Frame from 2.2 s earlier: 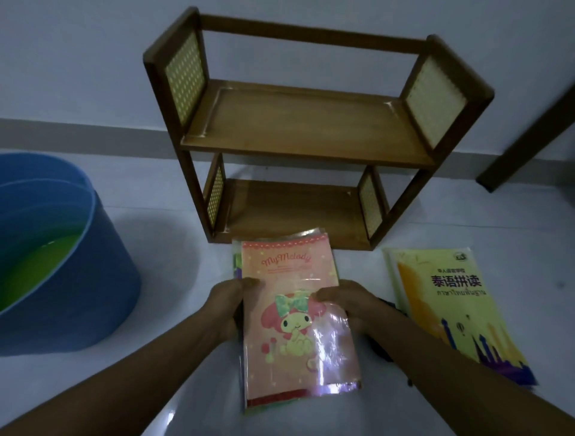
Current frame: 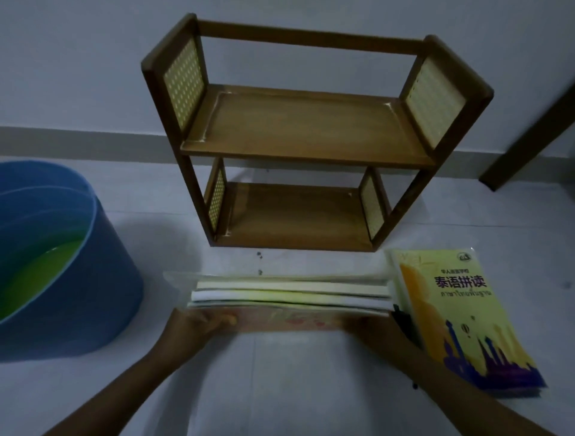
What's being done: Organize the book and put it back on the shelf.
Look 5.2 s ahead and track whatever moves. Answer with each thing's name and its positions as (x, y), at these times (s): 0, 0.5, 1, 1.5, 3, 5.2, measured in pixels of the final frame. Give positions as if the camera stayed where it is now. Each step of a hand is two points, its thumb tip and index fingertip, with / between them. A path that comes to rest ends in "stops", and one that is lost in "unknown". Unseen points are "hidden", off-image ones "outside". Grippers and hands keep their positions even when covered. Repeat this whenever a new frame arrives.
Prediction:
book stack with pink My Melody cover: hidden (307, 163) (306, 107) (303, 103) (311, 108) (311, 108)
book stack with yellow Thai textbook cover: (467, 316) (467, 316) (467, 316) (467, 316) (509, 290) (286, 304)

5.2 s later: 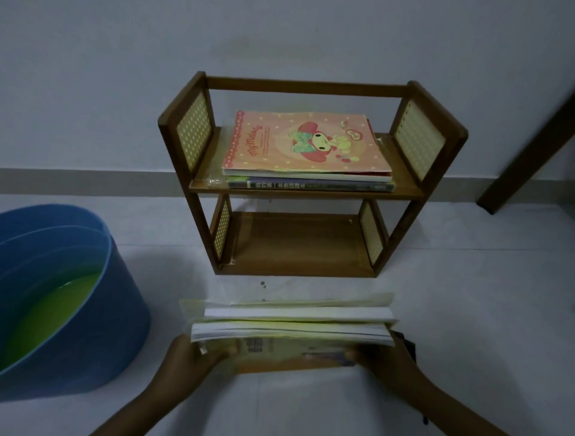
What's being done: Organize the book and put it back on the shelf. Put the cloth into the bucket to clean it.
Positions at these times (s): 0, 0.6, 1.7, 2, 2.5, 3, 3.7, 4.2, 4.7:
book stack with yellow Thai textbook cover: (292, 337) (298, 262) (295, 239) stops
dark blue cloth: (406, 349) (406, 349) (398, 364) (401, 352) (356, 351) (328, 312) (103, 334) outside outside
left hand: (234, 350)/(232, 323) (252, 256)/(250, 273) (264, 333)/(255, 301) (244, 324)/(240, 302) (283, 331)/(288, 322) (336, 279)/(337, 254) (90, 260)/(110, 277) outside (41, 368)/(37, 346)
right hand: (348, 353)/(350, 323) (346, 267)/(347, 260) (382, 351)/(402, 340) (394, 348)/(400, 329) (377, 329)/(378, 339) (324, 240)/(315, 242) (153, 288)/(143, 272) (27, 312)/(48, 280) (56, 347)/(7, 307)

